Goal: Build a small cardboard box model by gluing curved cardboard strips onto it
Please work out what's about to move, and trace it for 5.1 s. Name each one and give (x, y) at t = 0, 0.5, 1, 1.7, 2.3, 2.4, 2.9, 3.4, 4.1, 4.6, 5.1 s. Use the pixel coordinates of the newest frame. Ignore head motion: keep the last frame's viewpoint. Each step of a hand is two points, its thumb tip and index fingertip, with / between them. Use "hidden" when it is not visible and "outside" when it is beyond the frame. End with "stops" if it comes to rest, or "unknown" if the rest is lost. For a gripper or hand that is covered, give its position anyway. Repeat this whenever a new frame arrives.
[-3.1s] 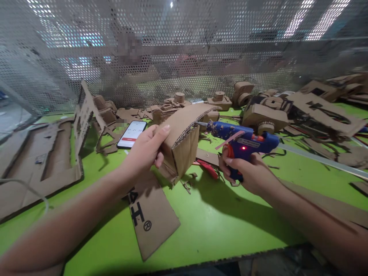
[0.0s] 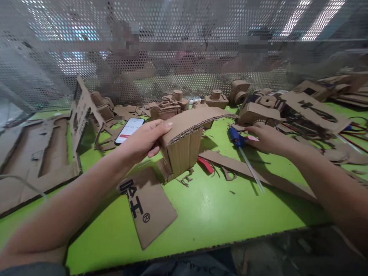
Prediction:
blue hot glue gun: (236, 138) (245, 140) stops
left hand: (173, 124)/(168, 134) (179, 122)/(171, 131) (182, 123)/(172, 132) (181, 125)/(171, 132) (185, 127)/(168, 131) (185, 128)/(168, 131) (184, 117)/(172, 129) (181, 159)/(177, 120) (183, 162)/(175, 121) (185, 168)/(176, 124) (185, 166)/(187, 136)
right hand: (242, 138)/(240, 137) (195, 141)/(202, 145) (193, 139)/(207, 147) (195, 140)/(206, 148) (199, 140)/(205, 149) (204, 141)/(206, 148) (187, 144)/(172, 114) (192, 140)/(172, 124) (192, 144)/(172, 126) (192, 137)/(198, 132) (190, 136)/(198, 133)

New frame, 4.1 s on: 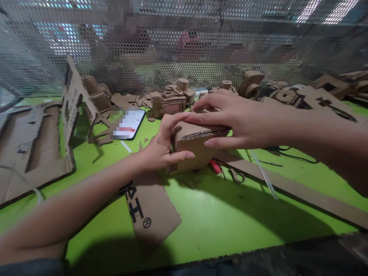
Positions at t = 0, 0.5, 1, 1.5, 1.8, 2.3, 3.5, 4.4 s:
left hand: (190, 163)/(185, 115) (193, 171)/(187, 119) (194, 169)/(199, 135) (192, 165)/(198, 133) (190, 162)/(194, 131) (189, 159)/(193, 131) (192, 150)/(196, 132) (198, 163)/(203, 148)
right hand: (202, 143)/(178, 121) (202, 135)/(209, 129) (200, 134)/(209, 130) (198, 135)/(199, 131) (206, 149)/(187, 120) (204, 146)/(185, 118) (205, 143)/(185, 120) (207, 156)/(185, 126)

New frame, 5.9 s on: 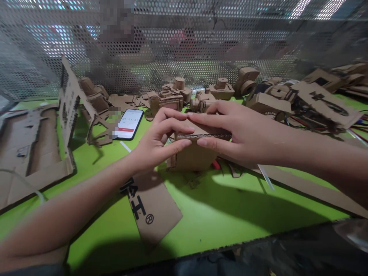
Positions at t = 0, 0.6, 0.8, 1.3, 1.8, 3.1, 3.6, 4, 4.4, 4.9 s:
cardboard box model with curved strip: (194, 142) (191, 142) (191, 142) (191, 142) (191, 142) (199, 143) (200, 142) (200, 139) (199, 136) (197, 136)
left hand: (191, 145)/(193, 133) (190, 143)/(191, 130) (190, 141)/(191, 129) (190, 138)/(190, 129) (190, 137)/(189, 129) (195, 150)/(191, 139) (200, 153)/(197, 137) (203, 157)/(200, 113) stops
right hand: (193, 141)/(182, 117) (191, 138)/(182, 120) (191, 136)/(180, 118) (191, 133)/(179, 115) (191, 137)/(181, 113) (197, 150)/(185, 130) (202, 153)/(203, 128) (204, 153)/(205, 130) (203, 147)/(194, 109) (197, 148)/(193, 109)

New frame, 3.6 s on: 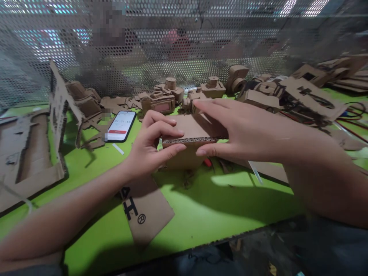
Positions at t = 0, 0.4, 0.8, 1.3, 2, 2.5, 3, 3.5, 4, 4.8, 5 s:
cardboard box model with curved strip: (187, 140) (187, 138) (184, 135) (183, 135) (181, 124) (178, 118) (175, 115) (182, 120) (182, 126) stops
left hand: (186, 151)/(183, 136) (189, 155)/(185, 113) (188, 157)/(182, 112) (188, 157)/(182, 113) (178, 149)/(174, 102) (173, 153)/(160, 82) (156, 143)/(163, 92) (179, 155)/(175, 89) (183, 155)/(172, 100) (184, 151)/(176, 102) (185, 148)/(174, 107)
right hand: (189, 151)/(191, 126) (191, 151)/(193, 129) (190, 146)/(179, 109) (186, 147)/(179, 108) (188, 136)/(182, 104) (189, 136)/(185, 96) (201, 129)/(191, 86) (194, 131)/(186, 91) (190, 141)/(184, 101) (186, 147)/(183, 109) unknown

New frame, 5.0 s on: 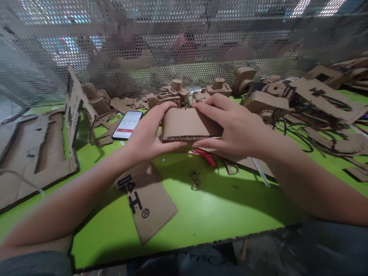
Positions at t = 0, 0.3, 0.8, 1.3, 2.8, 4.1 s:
cardboard box model with curved strip: (189, 126) (188, 126) (188, 126) (187, 125) (199, 123) (186, 122)
pink paper piece: hidden hidden hidden (210, 138) (207, 186) (204, 165)
left hand: (189, 146)/(180, 106) (189, 142)/(179, 109) (190, 141)/(179, 109) (183, 131)/(174, 93) (180, 116)/(191, 110) (188, 150)/(184, 94)

